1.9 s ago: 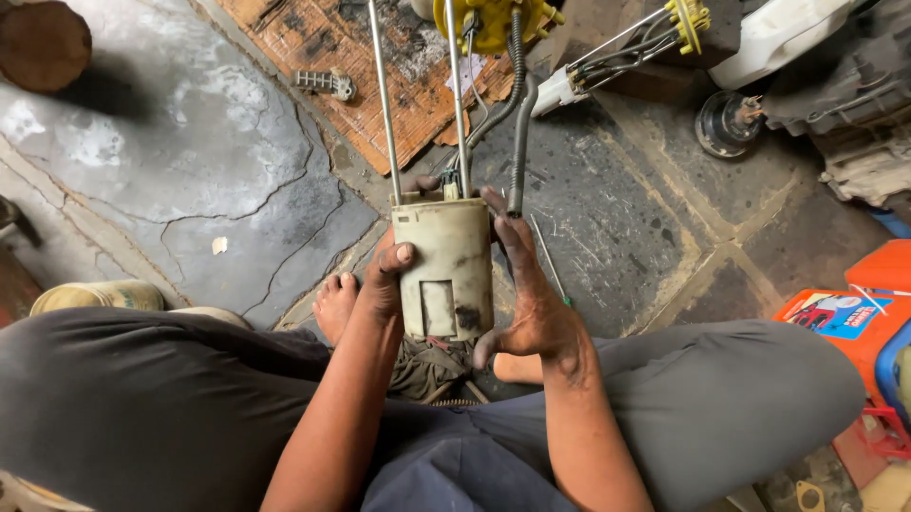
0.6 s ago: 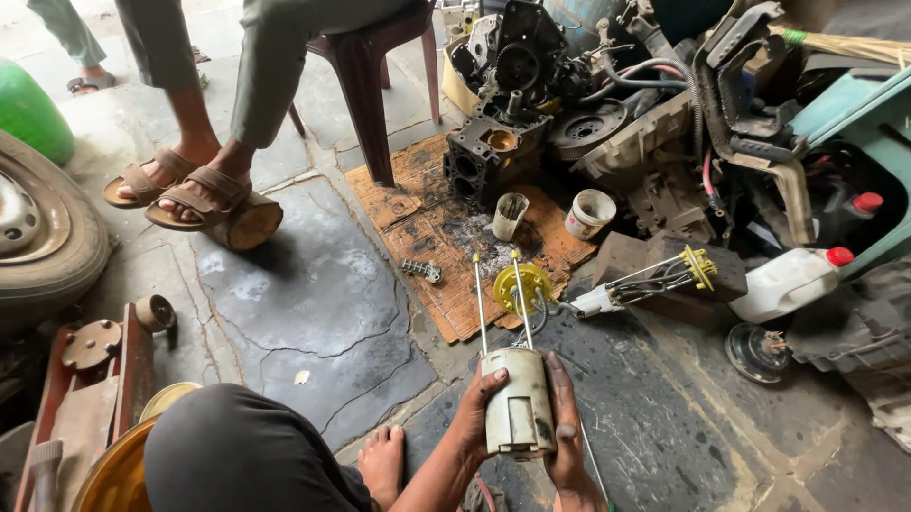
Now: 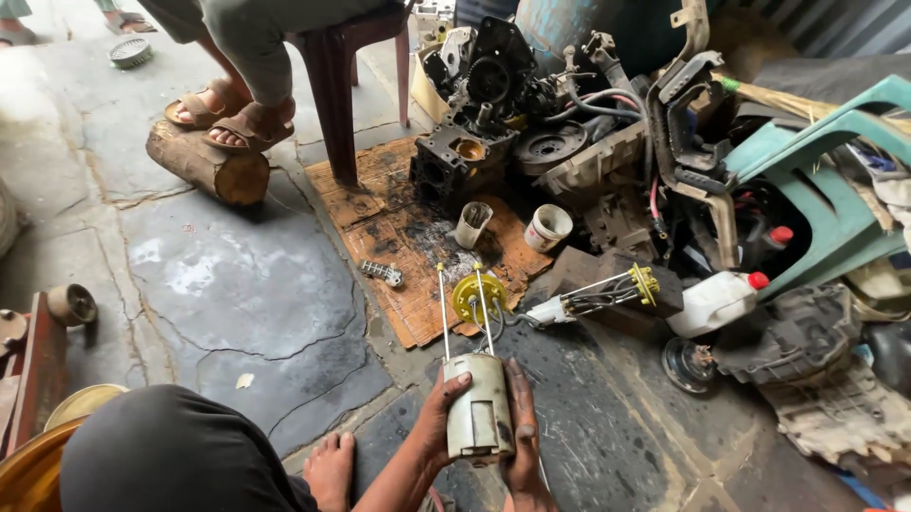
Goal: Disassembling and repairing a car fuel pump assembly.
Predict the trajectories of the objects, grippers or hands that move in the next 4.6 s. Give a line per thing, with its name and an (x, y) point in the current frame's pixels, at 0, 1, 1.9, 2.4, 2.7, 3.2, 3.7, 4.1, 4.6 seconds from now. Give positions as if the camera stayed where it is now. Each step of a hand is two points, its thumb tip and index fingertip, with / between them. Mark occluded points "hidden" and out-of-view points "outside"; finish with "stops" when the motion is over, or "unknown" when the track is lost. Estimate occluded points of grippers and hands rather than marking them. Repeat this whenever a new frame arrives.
left hand: (467, 376)/(474, 361) (464, 375)/(470, 359) (466, 372)/(473, 359) (463, 372)/(469, 360) (466, 374)/(477, 358) (464, 388)/(472, 354) (463, 386)/(472, 356) (463, 383)/(469, 350) (478, 396)/(466, 349)
right hand: (533, 428)/(516, 365) (528, 423)/(513, 363) (531, 410)/(520, 359) (529, 420)/(515, 360) (527, 424)/(513, 357) (526, 443)/(530, 360) (525, 436)/(532, 360) (524, 427)/(531, 354) (527, 432)/(525, 356)

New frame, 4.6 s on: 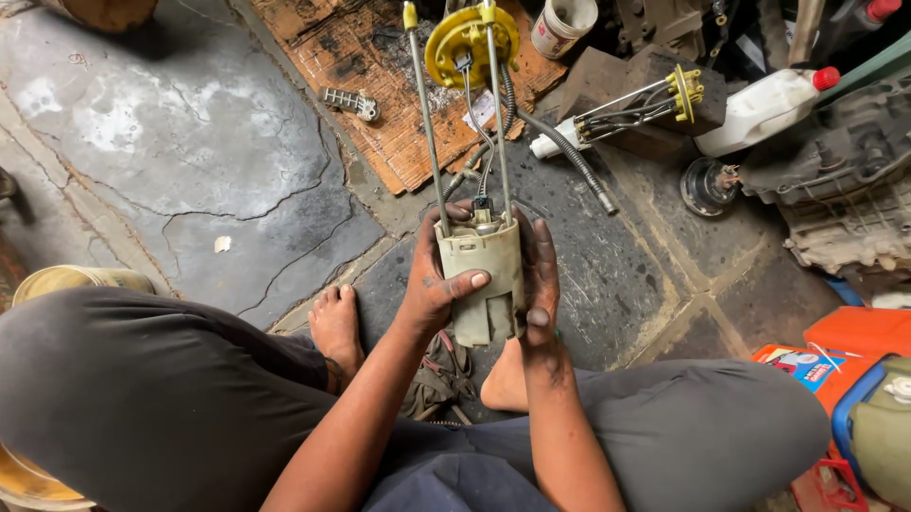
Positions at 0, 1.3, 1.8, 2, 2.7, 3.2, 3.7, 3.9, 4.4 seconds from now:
fuel pump assembly with beige housing and yellow flange: (478, 247) (499, 250) (462, 266) (470, 268) (478, 262) (482, 240) (467, 235) (489, 247) (494, 264)
left hand: (480, 278)/(462, 213) (403, 217)/(445, 192) (387, 226)/(452, 193) (403, 207)/(460, 196) (360, 217)/(445, 189) (509, 279)/(457, 210) (495, 281)/(448, 201) (507, 292)/(469, 209) (518, 316)/(484, 230)
right hand: (540, 320)/(539, 223) (484, 307)/(540, 221) (458, 330)/(495, 240) (471, 323)/(497, 225) (474, 321)/(517, 226) (461, 287)/(521, 231) (597, 275)/(586, 239) (546, 247)/(543, 200) (567, 233)/(575, 200)

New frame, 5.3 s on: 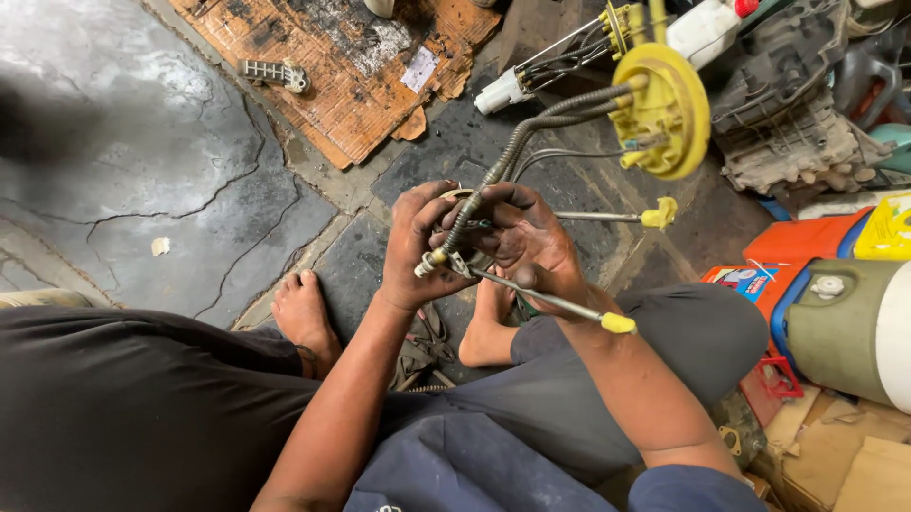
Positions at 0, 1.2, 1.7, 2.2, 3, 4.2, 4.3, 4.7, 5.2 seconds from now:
fuel pump assembly with beige housing and yellow flange: (467, 235) (514, 253) (473, 227) (429, 214) (424, 214) (422, 204) (421, 203) (427, 202) (431, 196)
left hand: (490, 261)/(451, 198) (507, 307)/(510, 221) (471, 268)/(450, 200) (424, 238)/(377, 178) (411, 228)/(389, 196) (410, 228)/(380, 189) (420, 227)/(380, 181) (425, 220)/(407, 194) (455, 208)/(433, 186)
right hand: (526, 274)/(489, 190) (795, 265)/(720, 127) (542, 211)/(551, 194) (458, 213)/(467, 186) (466, 196)/(477, 168) (453, 204)/(487, 119) (446, 207)/(486, 121) (442, 191)/(467, 122) (441, 192)/(468, 126)

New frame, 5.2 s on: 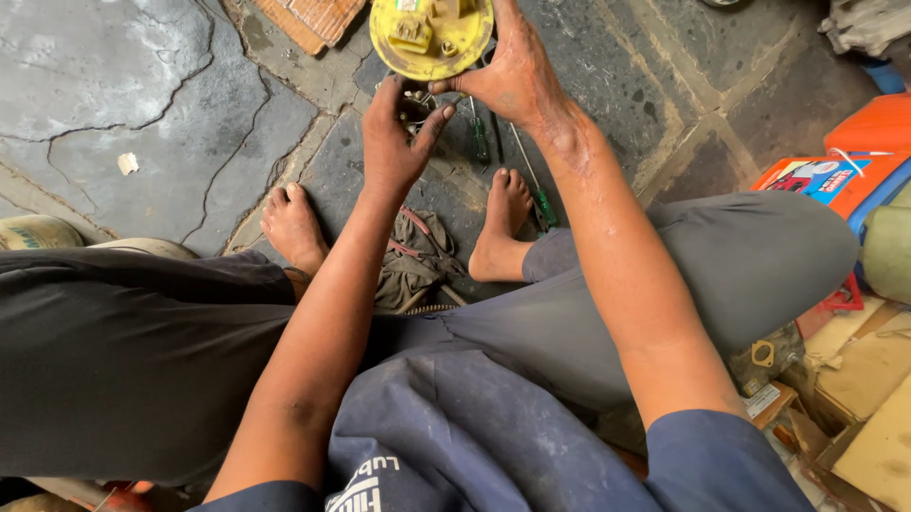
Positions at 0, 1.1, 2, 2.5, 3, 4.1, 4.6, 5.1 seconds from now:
fuel pump assembly with beige housing and yellow flange: (420, 94) (440, 107) (440, 121) (440, 109) (430, 109) (414, 96) (412, 103) (411, 108)
left hand: (451, 109)/(423, 81) (431, 98)/(429, 78) (431, 105)/(420, 88) (429, 98)/(412, 85) (435, 89)/(391, 17) (415, 69)/(382, 22) (402, 75)/(389, 47) (406, 69)/(400, 49)
right hand: (432, 88)/outside (471, 76)/(490, 4) unknown

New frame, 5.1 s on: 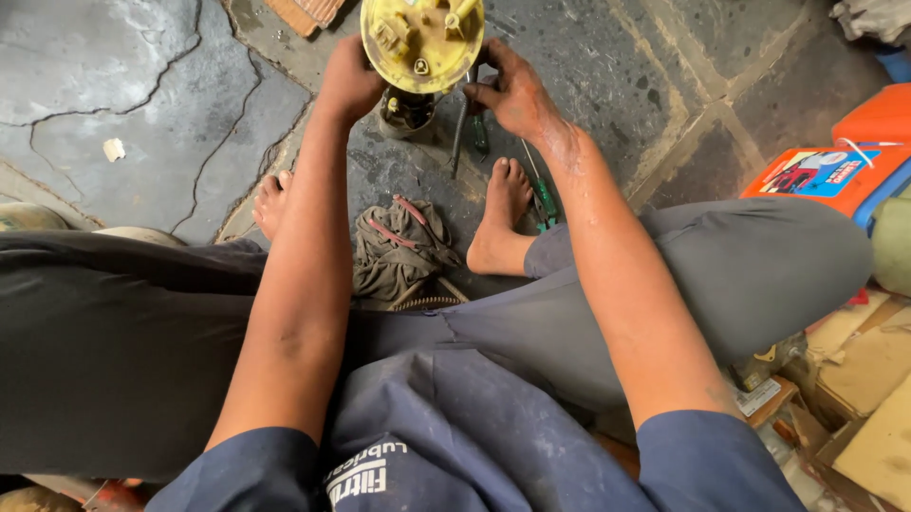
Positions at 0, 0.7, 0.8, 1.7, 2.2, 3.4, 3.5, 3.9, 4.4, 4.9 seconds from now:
fuel pump assembly with beige housing and yellow flange: (408, 102) (416, 108) (415, 108) (416, 107) (418, 110) (418, 116) (420, 116) (417, 118) (414, 120) (421, 117)
left hand: (402, 63)/(396, 43) (413, 59)/(404, 43) (418, 64)/(409, 45) (402, 58)/(392, 59) (400, 68)/(404, 63) (410, 94)/(381, 85) (414, 107)/(394, 90) (408, 100)/(401, 82) (406, 92)/(382, 61) (420, 95)/(384, 62)
right hand: (466, 92)/(462, 54) (465, 49)/(452, 36) (463, 47)/(454, 43) (458, 84)/(453, 53) (462, 86)/(453, 58) (466, 69)/(457, 60) (467, 65)/(457, 57) (464, 62)/(454, 55) (456, 70)/(447, 64) (433, 94)/(437, 61)

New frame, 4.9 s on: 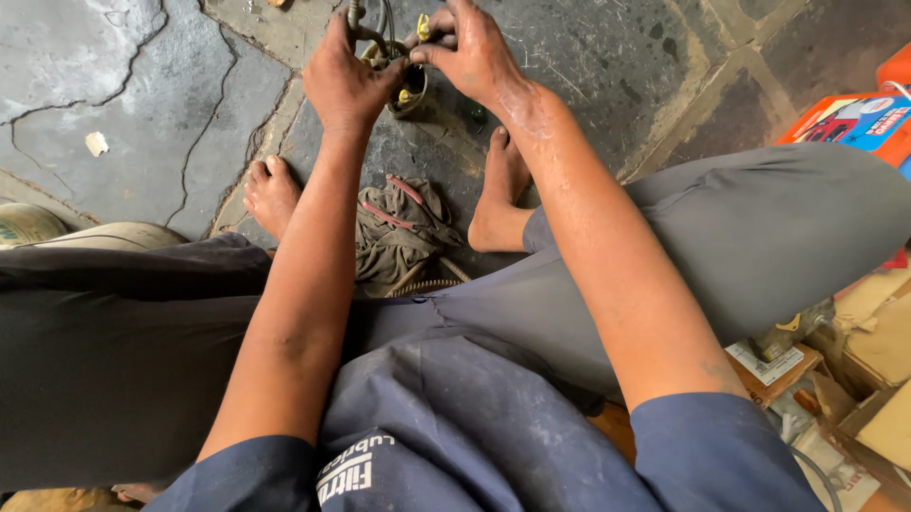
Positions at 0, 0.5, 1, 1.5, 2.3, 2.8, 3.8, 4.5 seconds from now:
left hand: (404, 58)/(360, 22) (400, 77)/(368, 13) (392, 65)/(359, 15) (386, 59)/(369, 25) (358, 57)/(347, 70) (356, 53)/(357, 59) (352, 53)/(356, 60) (349, 58)/(343, 42)
right hand: (418, 56)/(420, 17) (415, 123)/(414, 40) (402, 92)/(415, 25) (400, 119)/(411, 38) (410, 116)/(413, 40) (410, 105)/(426, 31) (401, 111)/(401, 36) (423, 105)/(413, 49)

